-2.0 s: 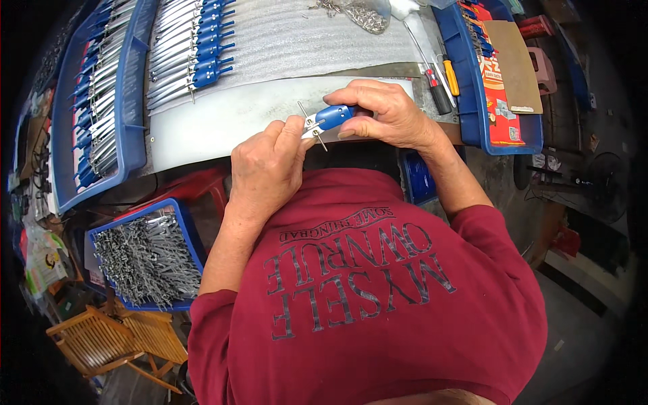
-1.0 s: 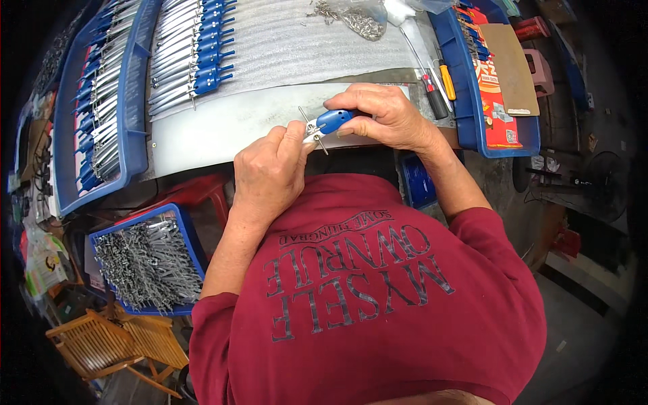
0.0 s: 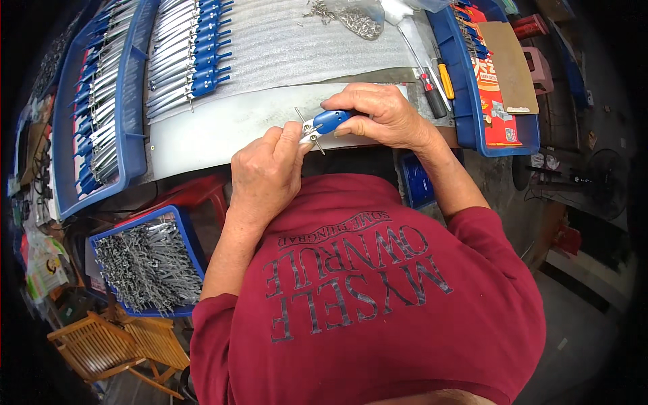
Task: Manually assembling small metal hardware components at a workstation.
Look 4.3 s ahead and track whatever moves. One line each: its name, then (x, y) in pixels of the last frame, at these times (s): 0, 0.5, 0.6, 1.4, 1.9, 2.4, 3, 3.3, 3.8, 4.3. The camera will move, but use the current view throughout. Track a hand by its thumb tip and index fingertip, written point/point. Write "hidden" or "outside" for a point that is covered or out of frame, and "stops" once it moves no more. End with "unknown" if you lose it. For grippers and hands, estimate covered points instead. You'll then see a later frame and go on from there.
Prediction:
metal drawing compass with blue cap: (320, 126) (319, 126) (318, 126) (318, 126) (318, 126) (316, 124) (311, 117) (302, 113) stops

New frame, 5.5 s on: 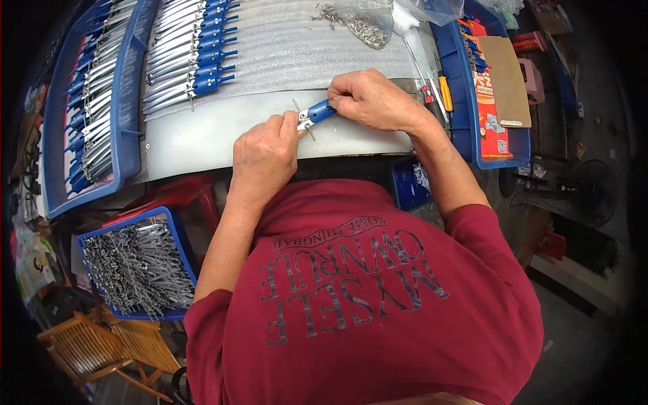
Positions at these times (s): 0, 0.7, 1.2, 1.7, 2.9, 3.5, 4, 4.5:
right hand: (335, 101)/(339, 100) (336, 105)/(337, 106) (332, 109)/(342, 104) (330, 29)/(332, 28) (333, 74)/(334, 70) (347, 84)/(348, 82) (338, 108)/(340, 105) (336, 108)/(340, 105)

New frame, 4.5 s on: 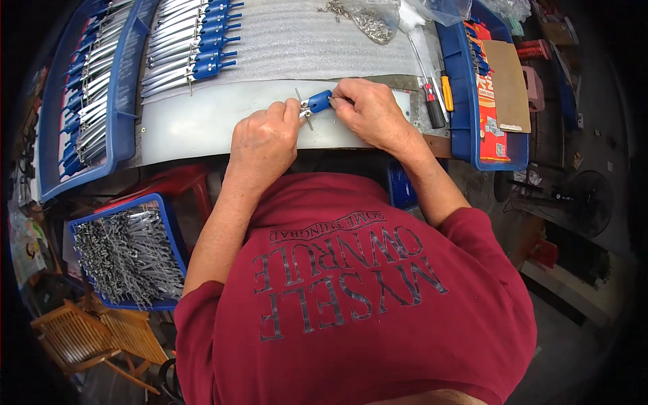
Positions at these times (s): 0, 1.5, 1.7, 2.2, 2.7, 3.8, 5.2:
metal drawing compass with blue cap: (310, 105) (314, 113) (316, 116) (318, 113) (317, 116) (296, 130) (250, 119)
left hand: (298, 120)/(289, 114) (302, 130)/(293, 118) (307, 133)/(299, 118) (302, 130)/(302, 111) (301, 132)/(296, 118) (286, 150)/(279, 132) (245, 138)/(237, 124)
right hand: (337, 100)/(341, 98) (335, 102)/(333, 99) (339, 104)/(335, 104) (343, 99)/(341, 109) (339, 104)/(343, 106) outside (325, 104)/(292, 77)

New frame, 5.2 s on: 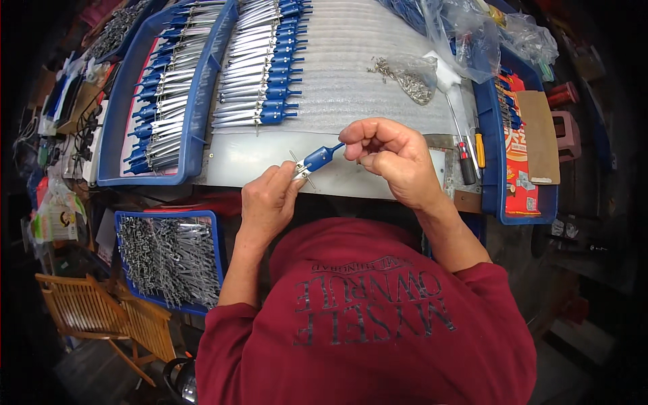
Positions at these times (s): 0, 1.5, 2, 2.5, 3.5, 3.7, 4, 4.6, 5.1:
metal drawing compass with blue cap: (307, 166) (274, 24) (276, 22) (276, 22) hidden hidden hidden hidden hidden
left hand: (301, 181)/(296, 168) (271, 32)/(271, 23) (272, 30)/(272, 21) (272, 29)/(273, 19) (197, 193)/(187, 190) (153, 242)/(149, 242) (157, 280)/(156, 282) (161, 289)/(160, 289) (169, 279)/(167, 287)
right hand: (369, 163)/(344, 138) (375, 157)/(381, 159) unknown

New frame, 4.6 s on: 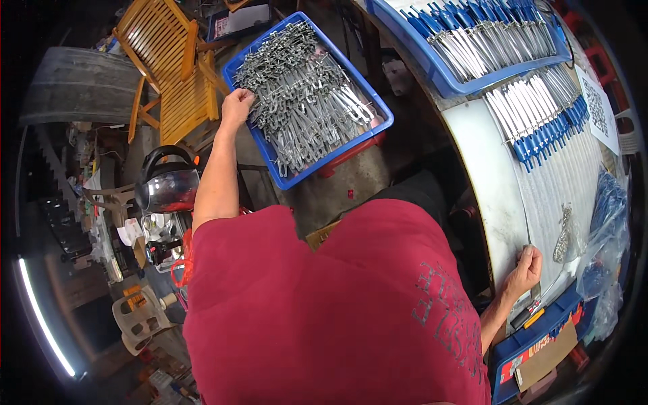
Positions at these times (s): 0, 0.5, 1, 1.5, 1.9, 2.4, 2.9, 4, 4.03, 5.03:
bare metal drawing compass frame: hidden hidden hidden (342, 93) (486, 188) (522, 230) (520, 224) (510, 231) stops
left hand: (252, 97)/(250, 96) (274, 100)/(262, 102) (247, 95)/(248, 97) (307, 65)/(302, 66) (486, 159)/(476, 161) (530, 210)/(539, 205) (526, 223)/(529, 220) (519, 226)/(522, 221) stops
right hand: (529, 248)/(523, 250) (529, 247)/(524, 249) (529, 247)/(523, 249) (527, 249)/(523, 248) (500, 235)/(508, 219) (518, 249)/(499, 249) (531, 243)/(519, 224) (522, 233)/(518, 226) stops

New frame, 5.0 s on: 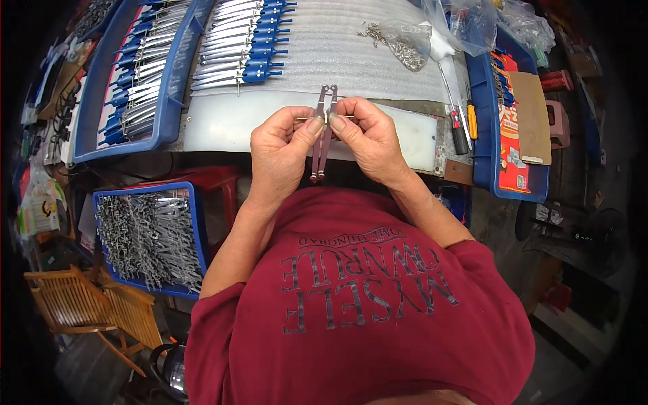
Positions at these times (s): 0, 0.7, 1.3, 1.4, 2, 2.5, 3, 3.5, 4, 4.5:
bare metal drawing compass frame: (323, 133) (326, 131) (331, 126) (330, 126) (336, 127) stops
left hand: (319, 122)/(320, 115) (322, 118)/(321, 112) (325, 116)/(327, 108) (326, 117)/(328, 108) (331, 122)/(332, 111) (331, 123)/(331, 109) (334, 123)/(335, 114) (334, 123)/(334, 114) (335, 121)/(335, 113) (331, 112)/(334, 110)
right hand: (333, 121)/(328, 116) (336, 119)/(330, 116) (342, 111)/(334, 108) (342, 110)/(334, 107) (338, 116)/(334, 112) (336, 114)/(336, 111) (337, 111)/(346, 120) (337, 112)/(343, 114) (347, 110)/(346, 112) (347, 112)/(343, 111)

